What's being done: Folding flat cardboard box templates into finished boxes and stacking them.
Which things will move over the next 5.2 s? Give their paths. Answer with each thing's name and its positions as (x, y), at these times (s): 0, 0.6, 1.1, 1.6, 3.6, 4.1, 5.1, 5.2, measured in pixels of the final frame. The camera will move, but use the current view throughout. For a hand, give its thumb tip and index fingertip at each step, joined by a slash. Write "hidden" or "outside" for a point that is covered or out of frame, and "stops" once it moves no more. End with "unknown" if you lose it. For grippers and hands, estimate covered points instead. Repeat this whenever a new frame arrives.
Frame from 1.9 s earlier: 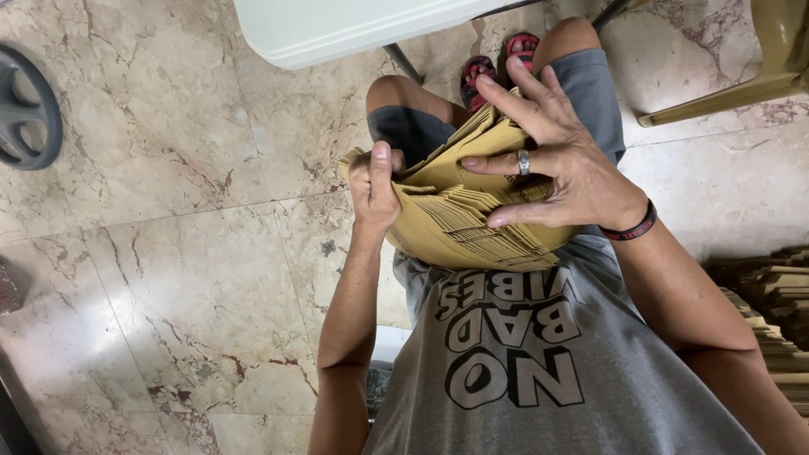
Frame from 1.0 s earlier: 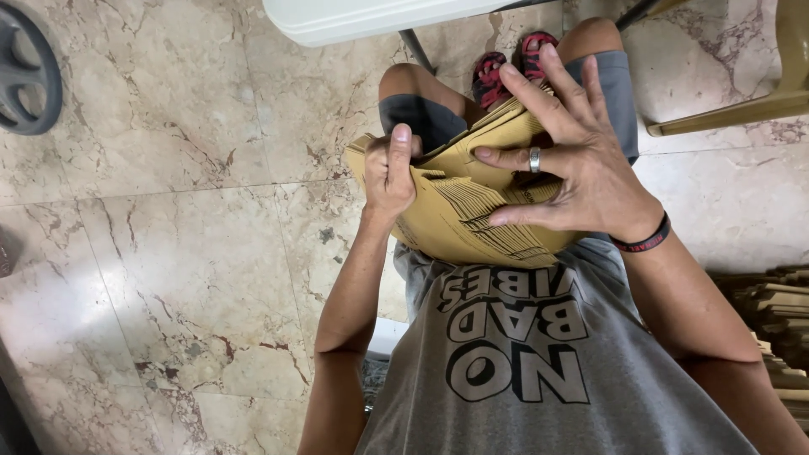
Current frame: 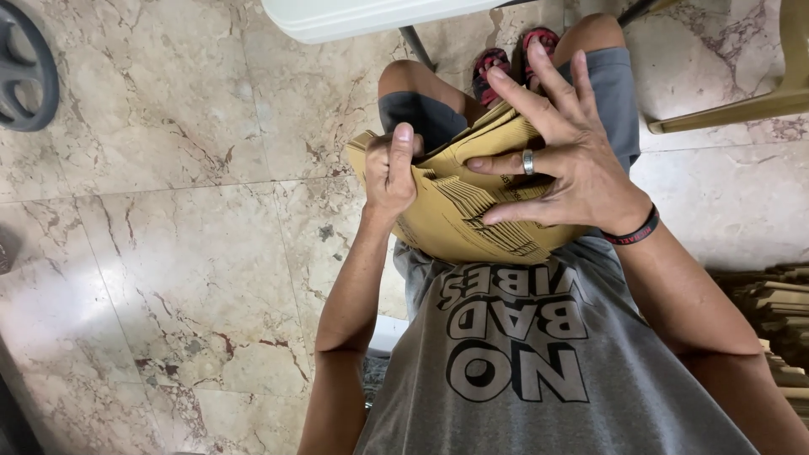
stack of flat brown printed cardboard box templates: (465, 190) (468, 192) (470, 195) (505, 187) (505, 181) (513, 193) outside outside
left hand: (405, 132)/(398, 175) (407, 134)/(398, 176) (408, 134)/(398, 176) (538, 50)/(505, 89) (368, 149)/(380, 141) (395, 180)/(386, 156) outside outside
right hand: (478, 221)/(467, 166) (485, 217)/(470, 168) (483, 191)/(482, 176) (581, 148)/(579, 140) outside (641, 164)/(648, 154) outside unknown

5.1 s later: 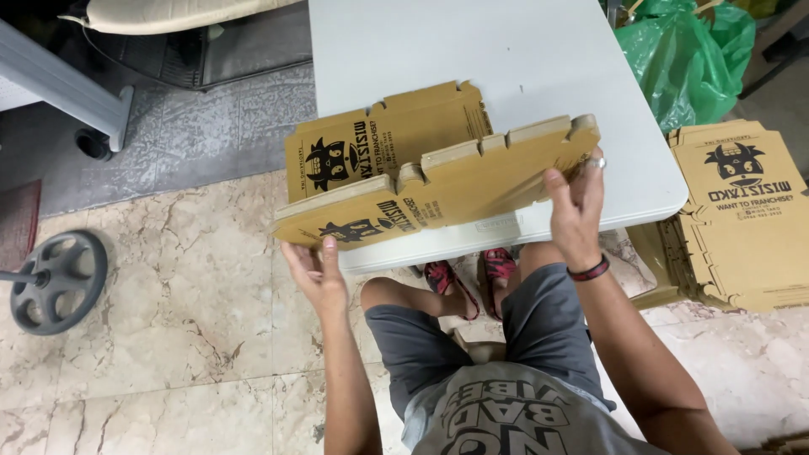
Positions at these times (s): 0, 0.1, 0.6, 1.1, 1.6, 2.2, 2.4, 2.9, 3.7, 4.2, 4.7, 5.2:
stack of flat brown printed cardboard box templates: (440, 192) (440, 188) (443, 171) (385, 130) (393, 147) stops
left hand: (332, 237)/(282, 220) (326, 240)/(283, 219) (320, 242)/(300, 221) (280, 148)/(280, 124) (296, 165)/(277, 145) (325, 222)/(298, 198) (324, 223)/(294, 197) (322, 226)/(292, 199) (314, 156)/(260, 114) (416, 72)/(386, 97) (407, 73)/(391, 105) (312, 230)/(273, 198)
right hand: (552, 167)/(578, 126) (563, 169)/(596, 122) (576, 153)/(569, 145) (490, 96)/(480, 93) (489, 112)/(498, 101) (499, 183)/(506, 180) (499, 187)/(507, 181) (502, 186)/(509, 183) (510, 188)/(517, 186) (416, 218)/(422, 222) (416, 215)/(429, 227) (507, 189)/(509, 177)

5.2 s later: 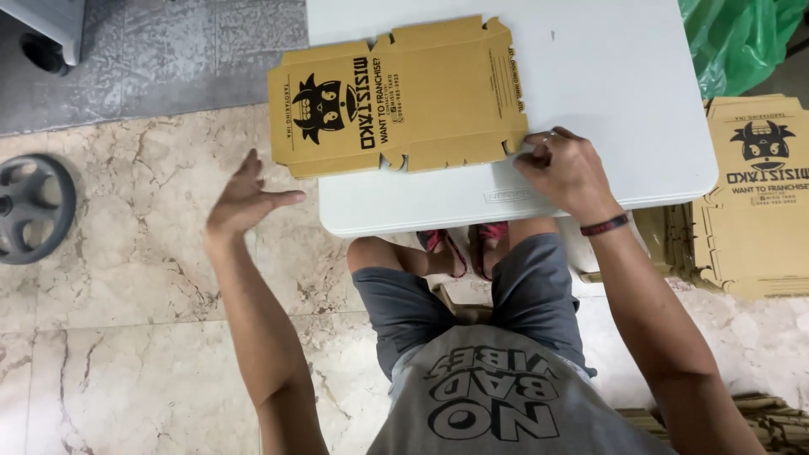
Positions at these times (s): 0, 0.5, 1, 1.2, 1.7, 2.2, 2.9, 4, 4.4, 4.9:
stack of flat brown printed cardboard box templates: (399, 99) (399, 106) (402, 108) (402, 108) (402, 108) (392, 110) (392, 105) (396, 99) (388, 88) (382, 59)
left hand: (303, 193)/(257, 152) (308, 187)/(300, 158) (309, 191)/(288, 150) (308, 190)/(292, 151) (306, 190)/(291, 148) (314, 186)/(279, 143) (311, 181)/(292, 156) (284, 153)/(279, 140) (282, 141)/(275, 129) (279, 104)/(271, 95)
right hand: (524, 159)/(528, 146) (516, 155)/(531, 158) (517, 159)/(525, 158) (516, 160)/(525, 155) (519, 156)/(536, 162) (416, 56)/(424, 44) (281, 58)/(306, 44) (511, 156)/(518, 153) (503, 143)/(513, 138) (499, 112)/(506, 104)

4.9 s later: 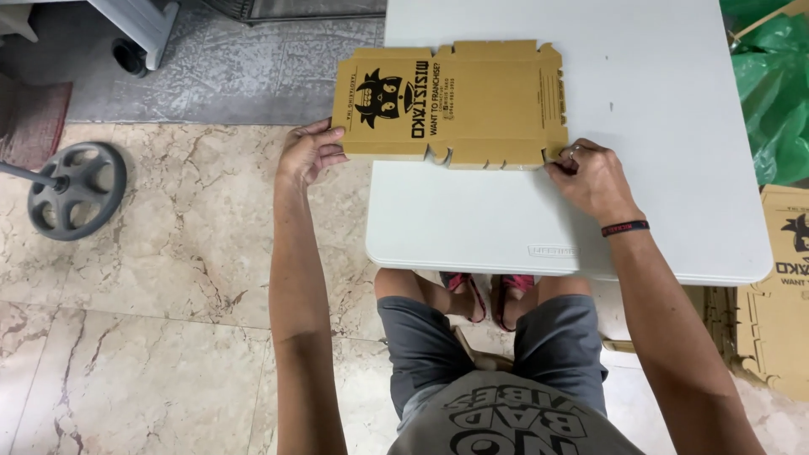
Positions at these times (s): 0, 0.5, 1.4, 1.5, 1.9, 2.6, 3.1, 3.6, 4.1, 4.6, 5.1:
stack of flat brown printed cardboard box templates: (779, 293) (779, 293) (779, 293) (779, 293) outside outside outside outside outside (594, 302) (568, 311)
left hand: (348, 130)/(340, 121) (301, 143)/(286, 130) (685, 393)/(687, 353) (714, 381)/(694, 335) outside/(752, 332) outside/(754, 330) outside/(749, 332) (690, 360)/(726, 381) (649, 376)/(676, 346) (512, 326)/(503, 308) (478, 310)/(419, 286)
right hand: (554, 167)/(561, 161) (579, 214)/(595, 221) outside outside outside outside outside outside (802, 434)/(792, 397) (679, 383)/(632, 345) (723, 325)/(720, 294)

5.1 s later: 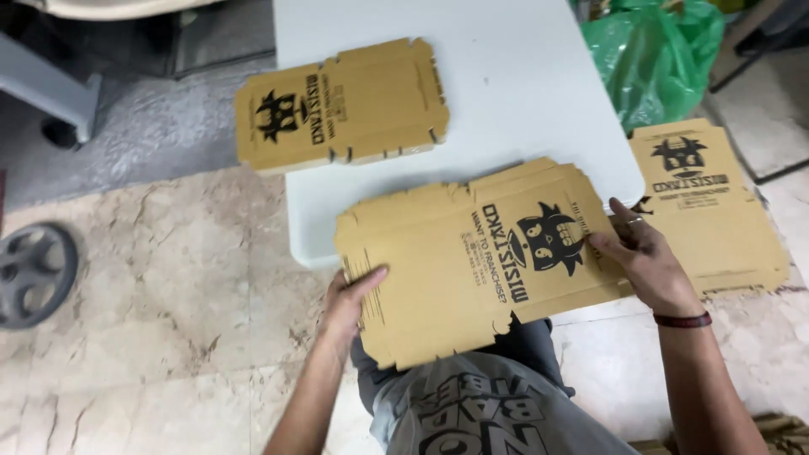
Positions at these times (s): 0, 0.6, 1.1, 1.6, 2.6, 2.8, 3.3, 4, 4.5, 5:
stack of flat brown printed cardboard box templates: (480, 258) (427, 153) (423, 155) (441, 160) (434, 159) (435, 156) (440, 161) (431, 151) (436, 315) (439, 349)
left hand: (389, 270)/(347, 268) (324, 207)/(307, 175) (321, 196)/(262, 153) (320, 199)/(256, 152) (292, 194)/(283, 144) (296, 195)/(283, 141) (318, 201)/(314, 182) (336, 216)/(310, 210) (379, 371)/(361, 366) (367, 341)/(370, 331)
right hand: (598, 233)/(594, 209) (540, 171)/(550, 137) (552, 155)/(588, 85) (558, 153)/(575, 90) (537, 138)/(547, 90) (544, 133)/(549, 85) (553, 135)/(563, 99) (546, 138)/(562, 110) (520, 320)/(526, 288) (445, 305)/(460, 268)

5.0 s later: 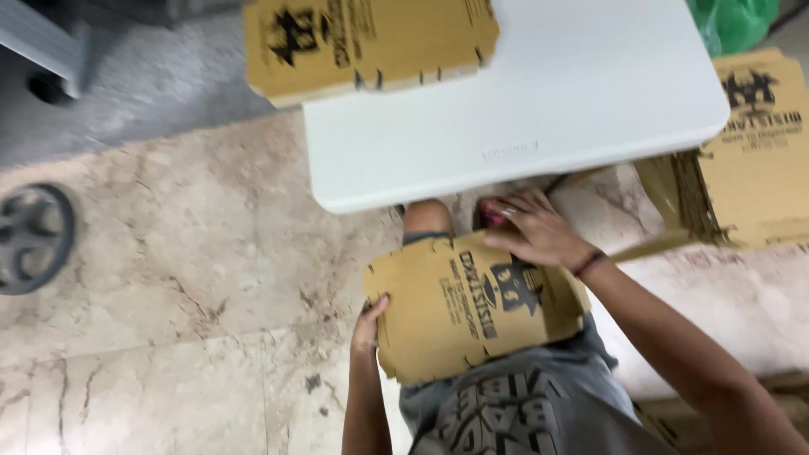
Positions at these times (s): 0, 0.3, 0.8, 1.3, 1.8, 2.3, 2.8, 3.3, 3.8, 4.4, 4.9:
stack of flat brown printed cardboard box templates: (470, 303) (479, 299) (478, 311) (469, 324) (477, 317) (498, 307) (501, 311) (524, 319) (532, 325) (525, 311) (518, 316)
left hand: (394, 294)/(394, 285) (388, 294)/(394, 295) (393, 313)/(398, 304) (447, 254)/(444, 283) (432, 244)/(432, 275) (462, 233)/(455, 263) (432, 251)/(427, 288) (431, 257)/(414, 290) (429, 268)/(417, 301) stops
right hand: (489, 251)/(503, 211) (468, 241)/(502, 250) (475, 257)/(506, 248) (449, 302)/(489, 284) (443, 298)/(482, 285) (462, 281)/(495, 270) (484, 303)/(506, 260) (591, 332)/(558, 317) (593, 327)/(571, 329) (581, 295)/(543, 284) (570, 322)/(543, 291)

